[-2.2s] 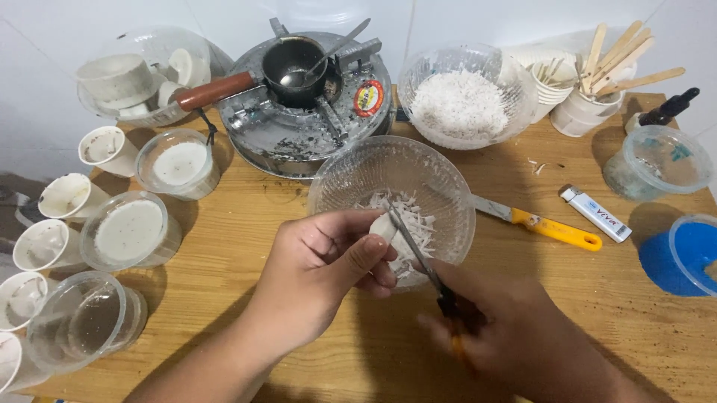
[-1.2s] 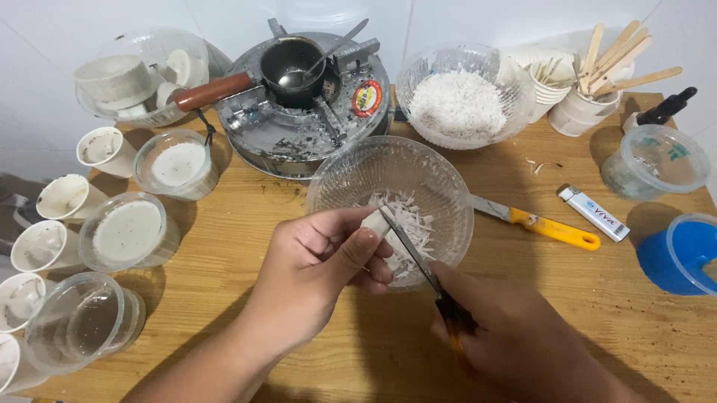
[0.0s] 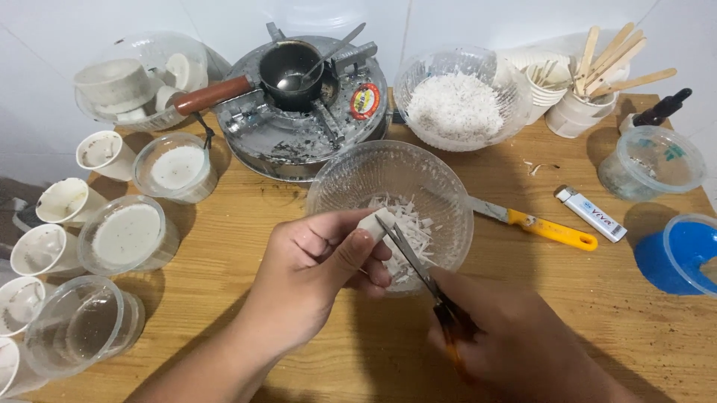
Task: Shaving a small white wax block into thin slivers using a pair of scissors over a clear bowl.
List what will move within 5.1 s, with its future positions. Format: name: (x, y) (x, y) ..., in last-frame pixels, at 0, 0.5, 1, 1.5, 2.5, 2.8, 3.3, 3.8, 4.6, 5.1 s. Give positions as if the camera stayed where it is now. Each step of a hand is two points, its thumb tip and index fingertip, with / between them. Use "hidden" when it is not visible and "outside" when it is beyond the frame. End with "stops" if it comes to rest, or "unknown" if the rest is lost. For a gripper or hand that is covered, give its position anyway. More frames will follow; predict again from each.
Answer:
small white wax block: (375, 225) (376, 219) (372, 220) (382, 229) (371, 217) (365, 212) (358, 207) (367, 217) (381, 231) (381, 232)
left hand: (368, 234)/(388, 220) (365, 231)/(386, 214) (363, 231)/(385, 216) (374, 240)/(396, 226) (362, 228)/(384, 212) (358, 224)/(377, 204) (351, 221)/(368, 196) (355, 225)/(382, 212) (362, 227)/(387, 224) (381, 247)/(383, 218)
right hand: (442, 321)/(420, 290) (443, 321)/(422, 269) (443, 314)/(434, 281) (433, 327)/(431, 305) (446, 321)/(433, 289) (444, 320)/(440, 291) (449, 314)/(433, 269) (431, 315)/(434, 297) (441, 315)/(428, 265) (444, 308)/(434, 265)

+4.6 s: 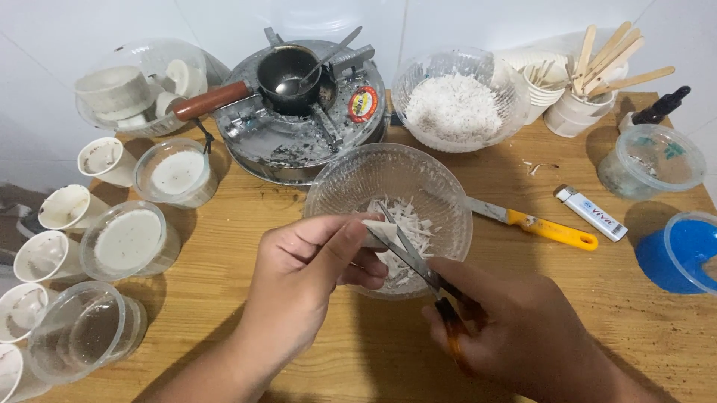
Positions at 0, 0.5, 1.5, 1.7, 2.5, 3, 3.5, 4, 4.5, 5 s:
small white wax block: (379, 233) (378, 235) (371, 227) (372, 228) (363, 219) (370, 226) (375, 231) (379, 235) (376, 235) (383, 232)
left hand: (359, 230)/(385, 227) (379, 250)/(380, 221) (369, 236)/(380, 233) (371, 235)/(381, 235) (358, 224)/(374, 233) (370, 235)/(383, 243) (373, 239)/(383, 247) (377, 244)/(385, 251) (374, 245)/(377, 223) (379, 247)/(383, 211)
right hand: (440, 317)/(427, 267) (443, 309)/(432, 267) (441, 322)/(426, 298) (444, 323)/(433, 299) (443, 325)/(429, 279) (441, 328)/(430, 299) (431, 327)/(435, 314) (431, 329)/(429, 310) (435, 326)/(446, 314) (439, 316)/(434, 300)

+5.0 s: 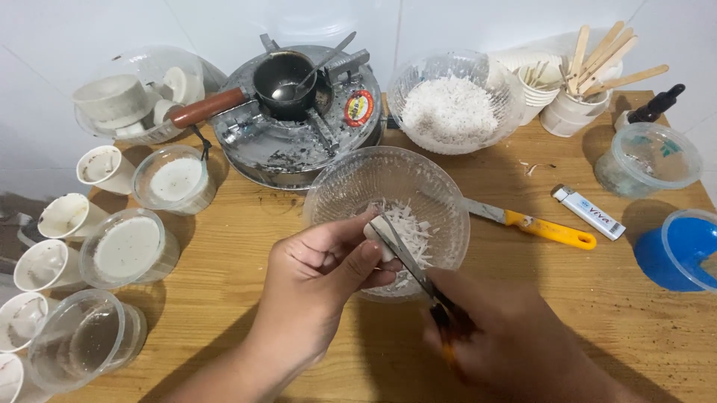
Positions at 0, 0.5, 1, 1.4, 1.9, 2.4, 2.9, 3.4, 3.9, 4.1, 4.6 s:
left hand: (375, 251)/(379, 215) (374, 246)/(382, 210) (368, 242)/(371, 209) (372, 247)/(375, 214) (374, 249)/(379, 218) (374, 250)/(377, 217) (365, 239)/(376, 202) (375, 253)/(384, 211) (374, 249)/(394, 252) (367, 245)/(386, 264) (369, 239)/(367, 280)
right hand: (437, 318)/(431, 302) (423, 330)/(438, 323) (433, 323)/(429, 302) (439, 327)/(437, 310) (436, 324)/(445, 318) (438, 325)/(439, 316) (426, 314)/(415, 271) (431, 304)/(427, 260) (446, 305)/(434, 269) (447, 310)/(433, 277) (444, 320)/(443, 298)

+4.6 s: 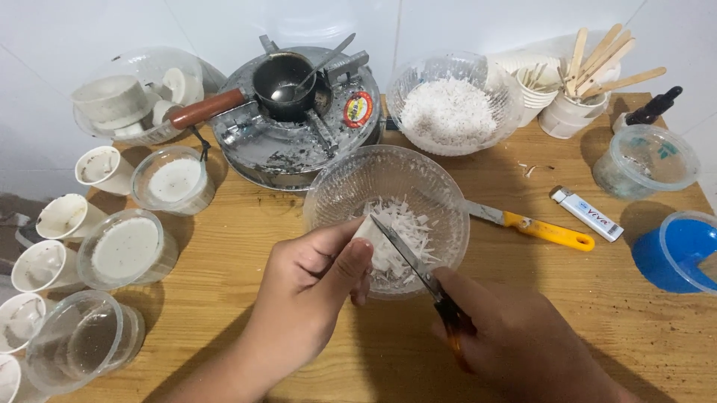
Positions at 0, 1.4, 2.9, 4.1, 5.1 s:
small white wax block: (367, 233) (373, 235) (365, 228) (383, 245) (382, 245)
left hand: (368, 240)/(366, 282) (368, 244)/(372, 284) (358, 235)/(365, 279) (384, 256)/(380, 290) (377, 249)/(377, 293)
right hand: (442, 322)/(442, 299) (443, 334)/(443, 307) (442, 329)/(450, 314) stops

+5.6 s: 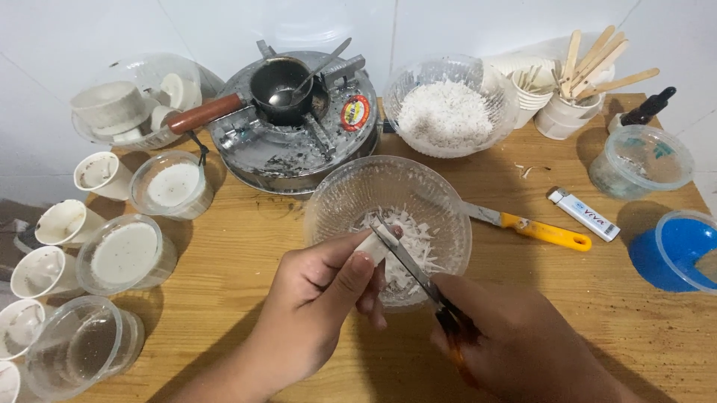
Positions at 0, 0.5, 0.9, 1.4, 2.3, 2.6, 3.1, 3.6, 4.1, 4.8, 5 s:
small white wax block: (375, 244) (373, 241) (375, 242) (368, 239) (365, 239) (366, 233) (351, 264) (335, 297) (349, 222) (289, 254) (294, 258)
orange and black scissors: (438, 300) (434, 300) (432, 297) (437, 299) (486, 303) (491, 312) (447, 335) (452, 315) (549, 278) (507, 285) (506, 288)
left hand: (369, 252)/(373, 299) (367, 249)/(376, 289) (366, 252)/(375, 296) (359, 249)/(374, 290) (368, 249)/(375, 222) (367, 249)/(368, 212) (370, 272)/(376, 214) (326, 282)/(381, 202) (352, 239)/(339, 174) (285, 266)/(290, 255) (296, 262)/(277, 226)
right hand: (444, 331)/(436, 305) (440, 326)/(433, 311) (440, 330)/(435, 298) (443, 322)/(449, 309) (476, 351)/(461, 301) (488, 362)/(454, 308) (425, 387)/(426, 323) (424, 368)/(447, 302) (531, 319)/(589, 306) (525, 318)/(541, 316) (509, 320)/(511, 309)

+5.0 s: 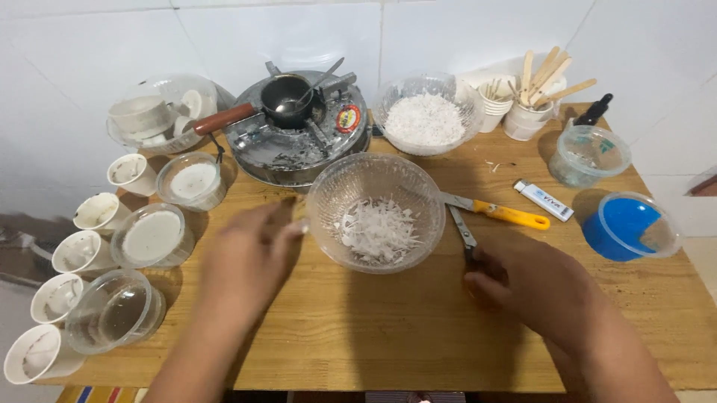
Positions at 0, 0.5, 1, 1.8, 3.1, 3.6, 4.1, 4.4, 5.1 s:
small white wax block: (298, 228) (302, 226) (302, 226) (302, 226) (298, 185) (330, 158) (334, 158) (345, 173) (360, 186)
orange and black scissors: (470, 251) (479, 263) (479, 263) (479, 263) (475, 252) (524, 274) (447, 179) (433, 225) (403, 242)
left hand: (301, 227)/(285, 203) (228, 234)/(213, 181) (277, 112)/(270, 98) unknown
right hand: (475, 278)/(477, 271) (456, 215)/(460, 199) (443, 221)/(455, 215) (439, 208)/(450, 201) (472, 286)/(486, 272) (536, 305)/(539, 291) (433, 207)/(438, 170) (431, 256)/(418, 216) (404, 273)/(386, 235)

